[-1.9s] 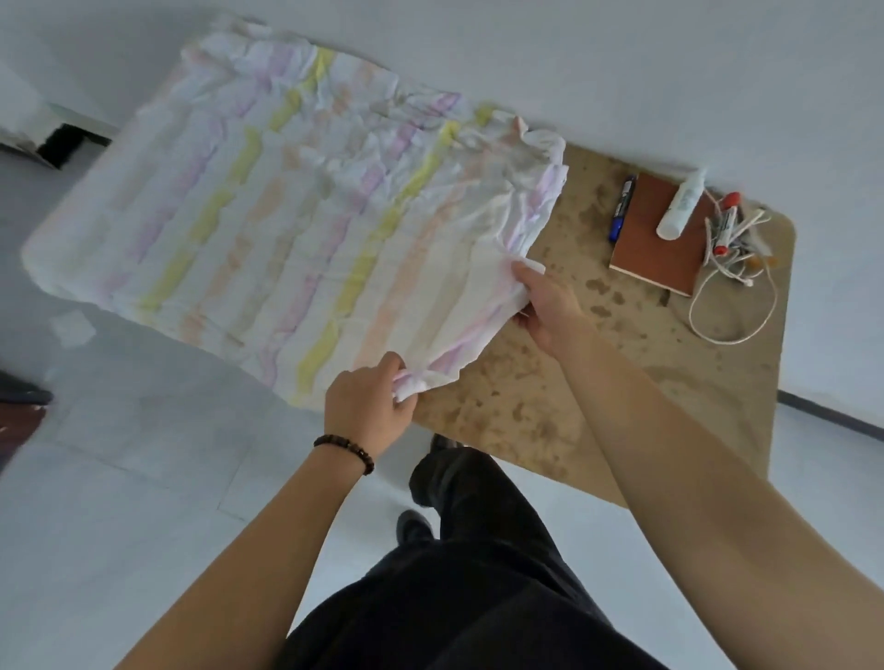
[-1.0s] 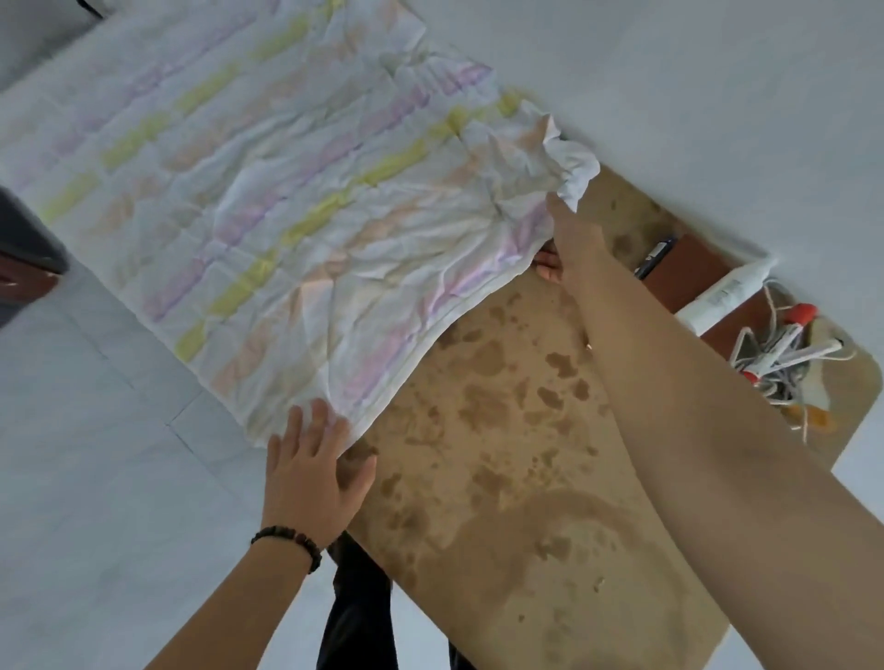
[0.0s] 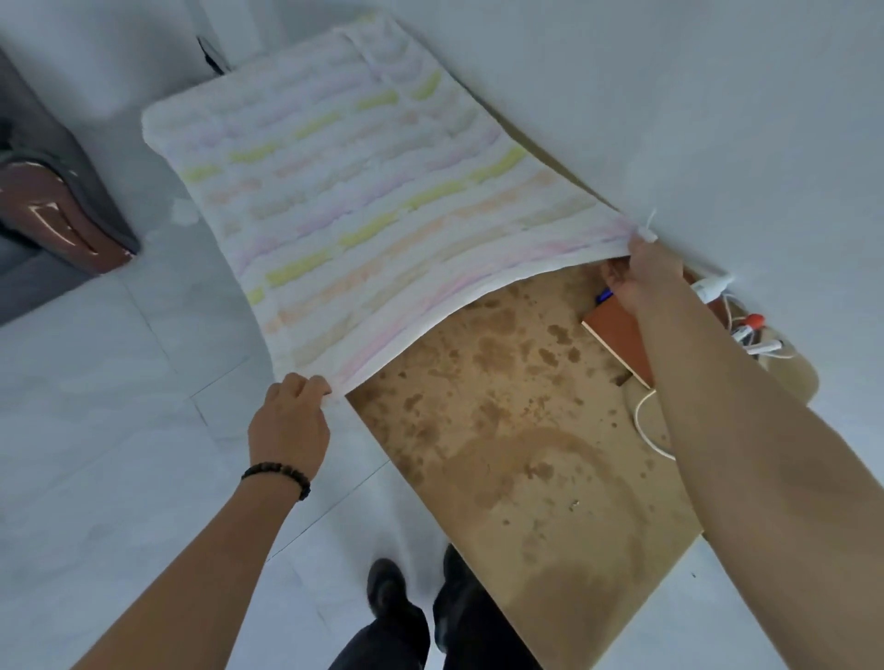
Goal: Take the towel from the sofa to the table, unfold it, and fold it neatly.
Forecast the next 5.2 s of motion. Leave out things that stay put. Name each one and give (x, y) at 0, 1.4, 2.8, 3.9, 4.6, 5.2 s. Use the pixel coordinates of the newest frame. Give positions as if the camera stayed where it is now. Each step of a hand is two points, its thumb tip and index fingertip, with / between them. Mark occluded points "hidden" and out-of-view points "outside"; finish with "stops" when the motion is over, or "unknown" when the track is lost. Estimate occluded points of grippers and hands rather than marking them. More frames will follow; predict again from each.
white towel with pastel stripes: (373, 193) (440, 242) (437, 256) (413, 246) (391, 262) (419, 276)
left hand: (302, 416)/(318, 398) (452, 560)/(456, 543) (399, 383)/(348, 369) (393, 203)/(356, 184) (292, 161)/(258, 141) (252, 212)/(212, 198)
right hand: (628, 240)/(628, 235) (716, 308)/(714, 297) (517, 355)/(518, 320) (523, 201)/(550, 187) (424, 138)/(452, 109) (374, 214)/(384, 181)

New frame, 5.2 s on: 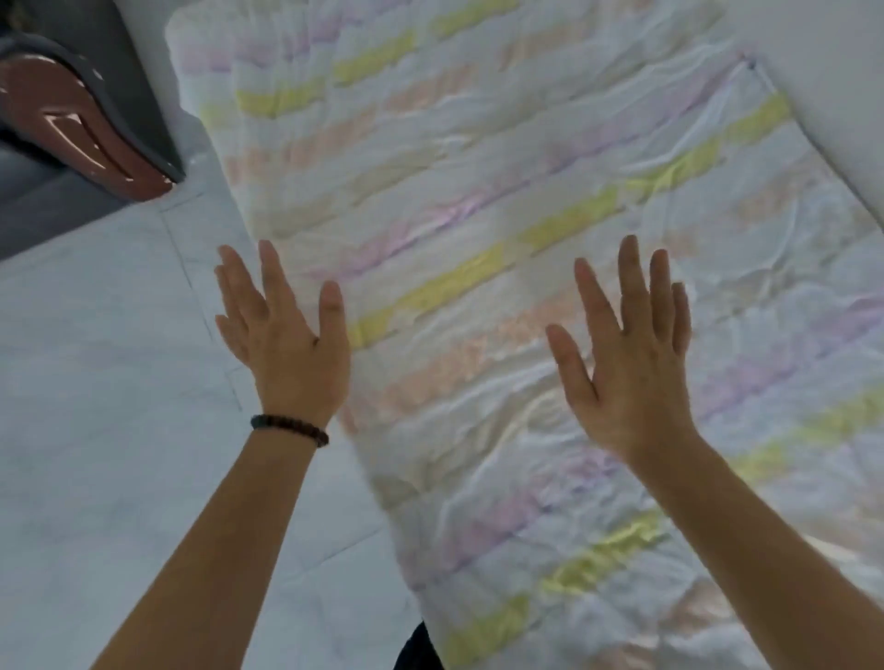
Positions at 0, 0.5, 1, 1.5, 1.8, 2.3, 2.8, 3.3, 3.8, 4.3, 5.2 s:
white towel with pastel stripes: (552, 345) (552, 345) (578, 378) (637, 407) (673, 441) (677, 442) (546, 344) (463, 240) (459, 205) (460, 144) (487, 202)
left hand: (332, 284)/(264, 243) (428, 488)/(361, 437) outside outside outside outside outside (119, 352)/(137, 357) (225, 261)/(229, 270) (324, 148)/(331, 123) (699, 44)/(688, 42)
right hand: (556, 329)/(588, 262) (663, 483)/(708, 418) outside outside outside outside outside outside (630, 47)/(637, 59) (623, 66)/(676, 79) (875, 250)/(856, 254)

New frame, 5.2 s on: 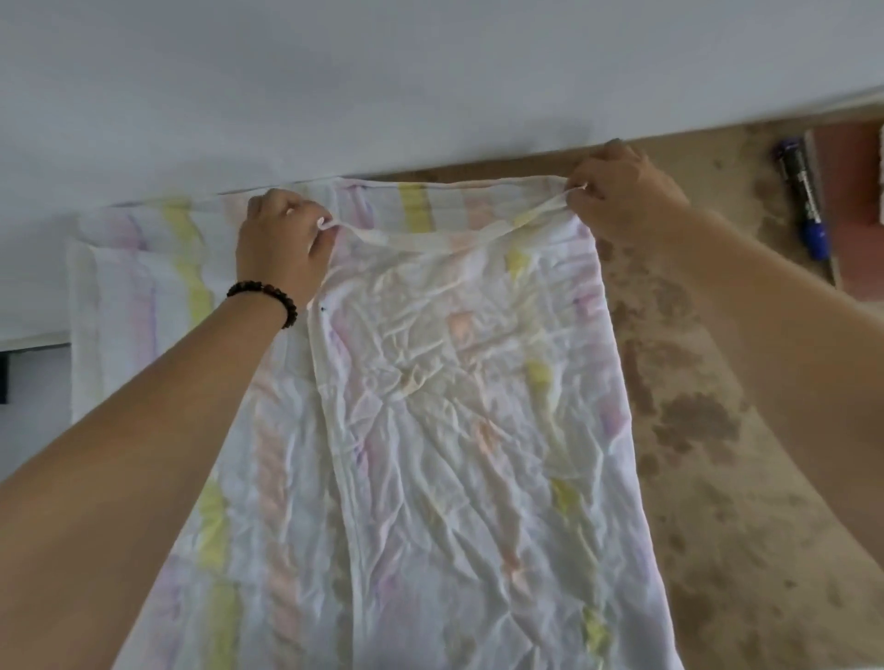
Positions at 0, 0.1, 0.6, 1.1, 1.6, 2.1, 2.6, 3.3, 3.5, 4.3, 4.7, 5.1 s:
white towel with pastel stripes: (373, 428) (373, 421) (366, 418) (359, 408) (350, 373) (350, 373) (361, 421) (356, 399) (365, 409) (365, 409) (360, 399) (218, 456)
left hand: (330, 232)/(319, 230) (316, 208)/(306, 229) (327, 187)/(298, 184) (392, 485)/(365, 433) outside/(359, 631) outside (396, 642)/(386, 627) outside outside (75, 515)/(119, 503) (131, 492)/(162, 479) outside
right hand: (575, 194)/(564, 191) (585, 176)/(586, 172) (574, 155)/(597, 137) (491, 465)/(513, 399) outside/(624, 614) outside/(650, 657) (591, 629)/(595, 597) outside outside (136, 516)/(138, 455) (150, 511)/(149, 453) (98, 488)/(123, 447)

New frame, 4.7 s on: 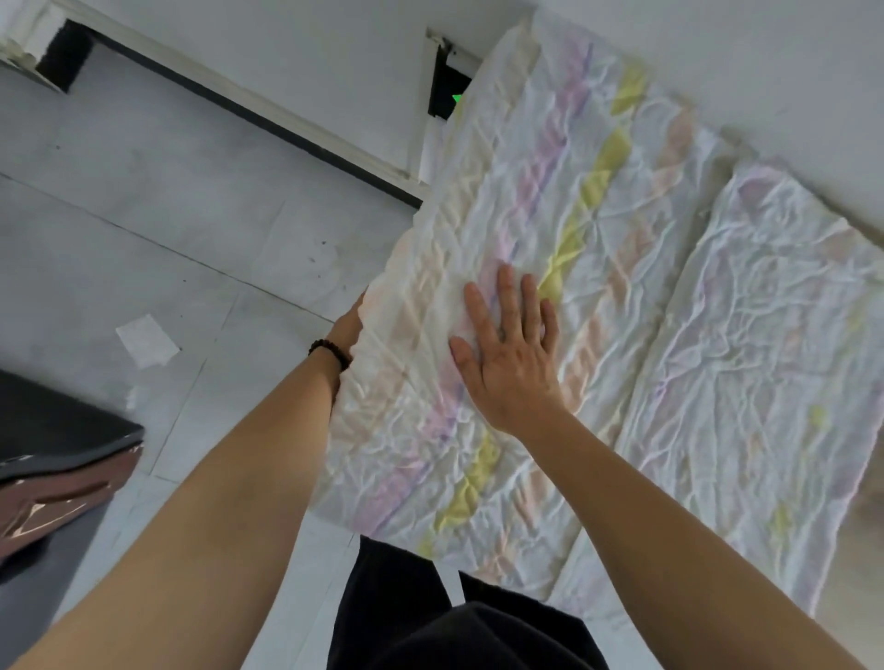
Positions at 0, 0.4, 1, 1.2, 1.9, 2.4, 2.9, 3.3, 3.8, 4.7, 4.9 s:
white towel with pastel stripes: (622, 345) (605, 337) (564, 346) (588, 353) (638, 376) (640, 388) (654, 410) (650, 418) (669, 424) (723, 423) (726, 424)
left hand: (369, 300)/(384, 303) (290, 250)/(254, 260) (271, 316)/(237, 290) (282, 316)/(261, 341) (404, 396)/(403, 376) (489, 270)/(459, 275) (431, 179)/(406, 169) (612, 246)/(588, 207) (847, 396)/(808, 338) (866, 486)/(860, 456) (875, 488)/(872, 466)
right hand: (459, 339)/(480, 286) (458, 293)/(473, 267) (322, 196)/(321, 194) (363, 146)/(333, 123) (450, 389)/(491, 372) (497, 379)/(487, 379) (460, 416)/(479, 381) (631, 462)/(613, 500) (852, 564)/(815, 555) (810, 612)/(824, 657) (806, 609)/(827, 652)

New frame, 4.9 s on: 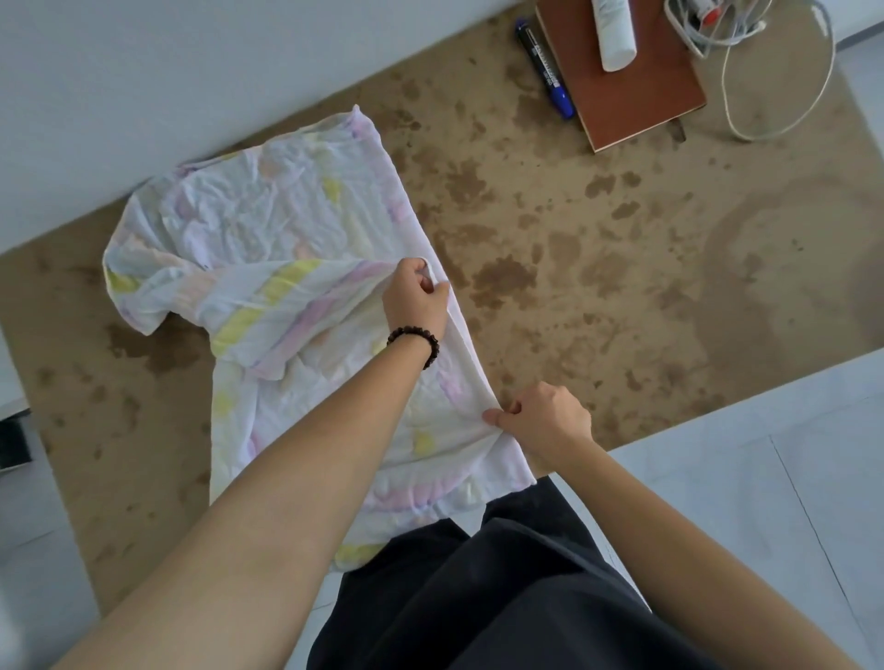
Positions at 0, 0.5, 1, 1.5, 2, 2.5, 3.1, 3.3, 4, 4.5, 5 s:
white towel with pastel stripes: (338, 338) (336, 357) (302, 361) (285, 341) (317, 320) (293, 320) (308, 324) (309, 323) (302, 345) (296, 345) (284, 364)
left hand: (446, 285)/(430, 272) (309, 300)/(321, 291) (174, 329)/(150, 300) (128, 183)/(134, 172) (170, 177)/(161, 179) (291, 216)/(279, 183) (393, 164)/(374, 125) (397, 168)/(377, 118) (265, 409)/(230, 377) (212, 274)/(175, 244) (305, 486)/(287, 460)
right hand: (491, 411)/(526, 429) (424, 359)/(453, 339) (275, 361)/(272, 352) (348, 102)/(355, 134) (344, 111)/(366, 116) (399, 192)/(408, 194) (446, 324)/(463, 333) (451, 331)/(475, 347) (342, 401)/(357, 343) (359, 407)/(399, 352) (457, 441)/(485, 422)

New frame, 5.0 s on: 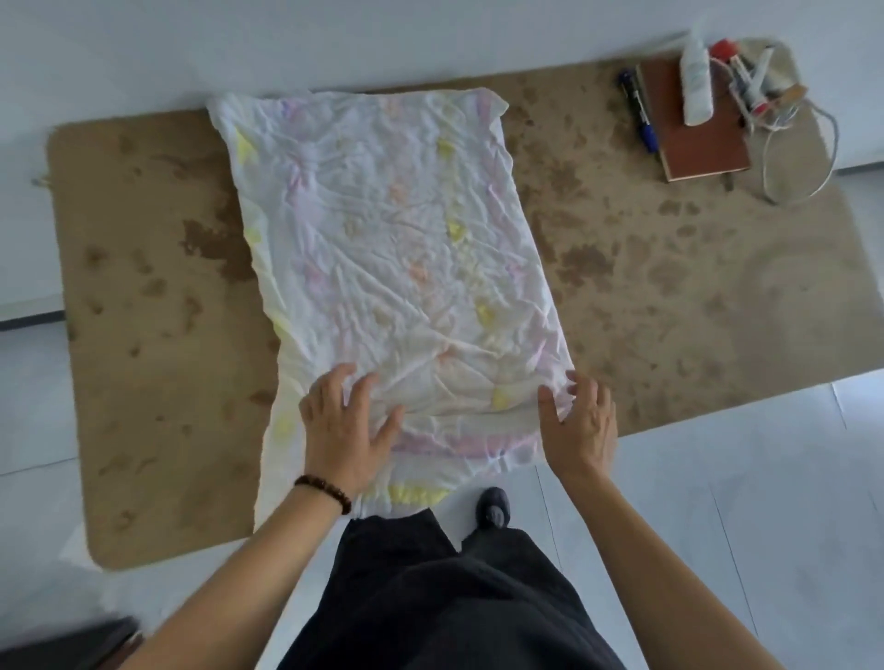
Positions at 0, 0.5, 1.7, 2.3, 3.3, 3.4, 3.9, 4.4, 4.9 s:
white towel with pastel stripes: (401, 283) (427, 330) (417, 391) (459, 356) (450, 403) (445, 396) (434, 371) (430, 321) (431, 367)
left hand: (398, 405)/(373, 383) (435, 511)/(422, 494) (478, 605)/(475, 538) (577, 543)/(531, 509) (590, 547)/(585, 532) (584, 535)/(572, 509) (523, 480)/(500, 441) (399, 523)/(342, 537) (401, 545)/(387, 553)
right hand: (544, 389)/(566, 378) (528, 430)/(524, 433) (576, 513)/(555, 480) (589, 467)/(566, 461) (576, 399)/(574, 399) (571, 396)/(571, 390) (574, 396)/(574, 384) (583, 478)/(607, 447) (560, 490)/(561, 494)

